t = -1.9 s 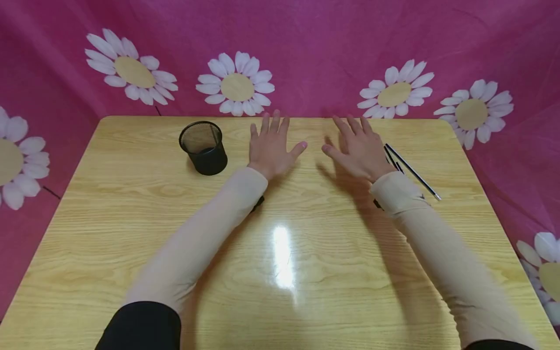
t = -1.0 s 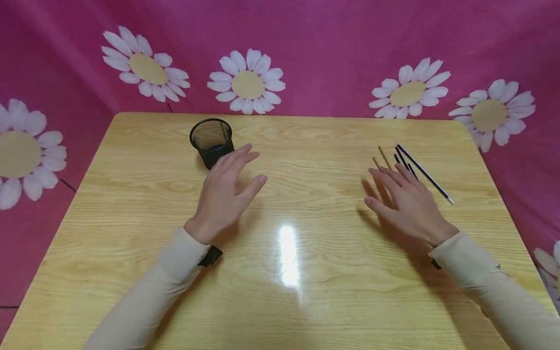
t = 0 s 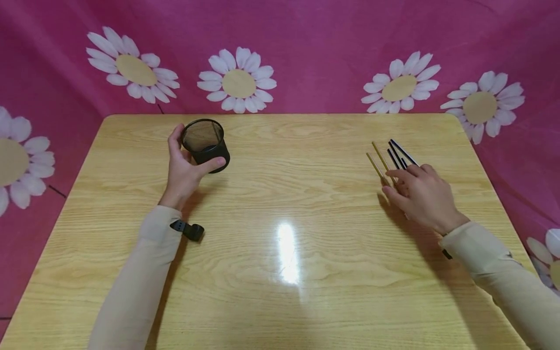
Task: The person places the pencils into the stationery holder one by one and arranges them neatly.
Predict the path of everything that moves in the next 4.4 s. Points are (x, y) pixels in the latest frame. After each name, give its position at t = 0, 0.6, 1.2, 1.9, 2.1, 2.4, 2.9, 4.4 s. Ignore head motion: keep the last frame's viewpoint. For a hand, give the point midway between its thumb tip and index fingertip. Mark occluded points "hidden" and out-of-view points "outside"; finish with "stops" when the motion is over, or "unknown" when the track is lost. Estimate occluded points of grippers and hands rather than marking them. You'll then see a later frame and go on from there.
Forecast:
black mesh pencil holder: (207, 146) (206, 146) (205, 146) (212, 145) (220, 145) (237, 148) (262, 157) (294, 175)
left hand: (209, 142) (212, 142) (214, 144) (220, 142) (228, 143) (244, 146) (269, 155) (298, 174)

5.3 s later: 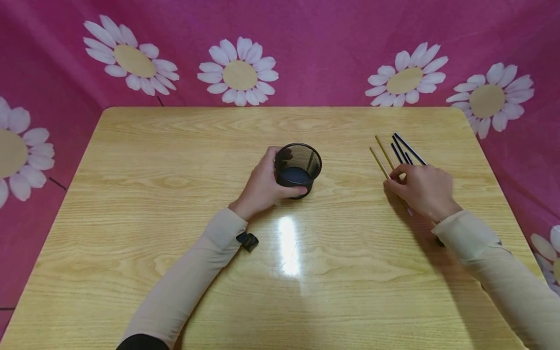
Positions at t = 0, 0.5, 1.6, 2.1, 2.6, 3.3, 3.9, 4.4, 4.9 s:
yellow pencil: (390, 180) (389, 179) (379, 155) (356, 127) (331, 110) (302, 137) (295, 150) (291, 153) (283, 157)
right hand: (388, 180) (380, 168) (375, 140) (356, 115) (333, 103) (305, 128) (297, 144) (291, 150) (283, 152)

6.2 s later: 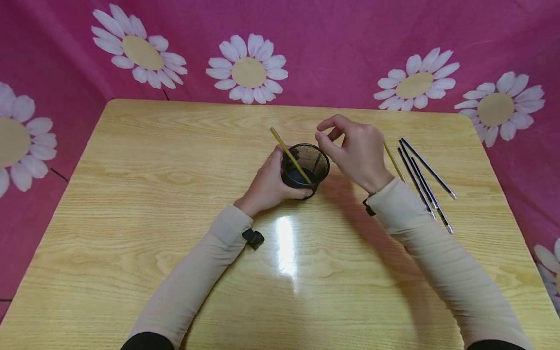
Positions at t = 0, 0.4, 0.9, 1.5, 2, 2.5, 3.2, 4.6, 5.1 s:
yellow pencil: (399, 172) (399, 172) (399, 172) (399, 172) (399, 172) (399, 172) (400, 172) (368, 158) (351, 153)
right hand: (320, 132) (336, 133) (351, 138) (374, 146) (387, 154) (396, 161) (396, 166) (367, 153) (351, 148)

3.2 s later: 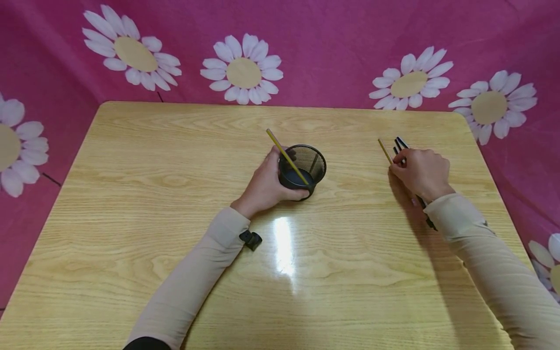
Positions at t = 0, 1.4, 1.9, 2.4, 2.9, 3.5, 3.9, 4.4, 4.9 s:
yellow pencil: (396, 171) (364, 158) (348, 153) (334, 138) (322, 122) (306, 127) (300, 137) (298, 146) (294, 150)
right hand: (392, 165) (363, 153) (347, 148) (335, 138) (324, 125) (311, 128) (305, 138) (302, 146) (299, 152)

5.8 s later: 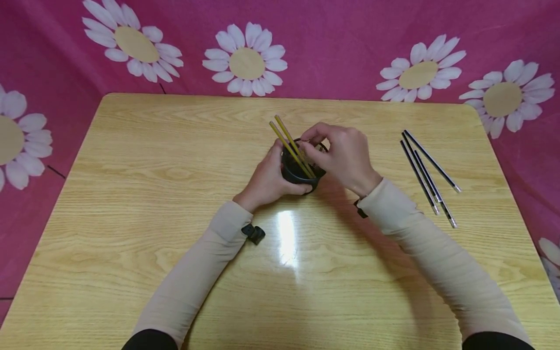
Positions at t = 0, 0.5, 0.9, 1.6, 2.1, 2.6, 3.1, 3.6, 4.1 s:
dark blue pencil: (419, 177) (419, 177) (419, 177) (419, 177) (419, 177) (419, 177) (419, 176) (418, 173) (401, 167)
right hand: (306, 143) (337, 140) (361, 147) (395, 154) (410, 158) (413, 166) (413, 169) (413, 165) (399, 157)

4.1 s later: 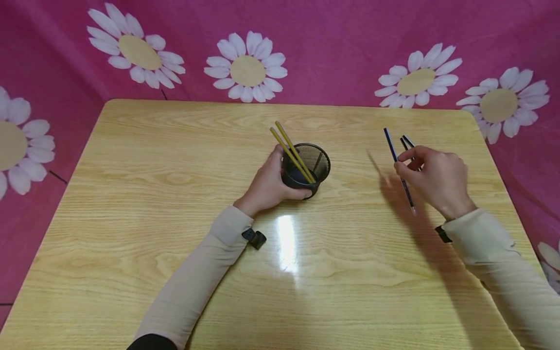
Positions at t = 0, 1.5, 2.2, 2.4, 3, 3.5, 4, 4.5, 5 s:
dark blue pencil: (400, 171) (348, 147) (328, 126) (326, 118) (311, 124) (306, 135) (300, 143) (298, 147) (296, 149)
right hand: (398, 162) (349, 145) (332, 126) (330, 121) (315, 125) (310, 134) (305, 143) (302, 147) (301, 148)

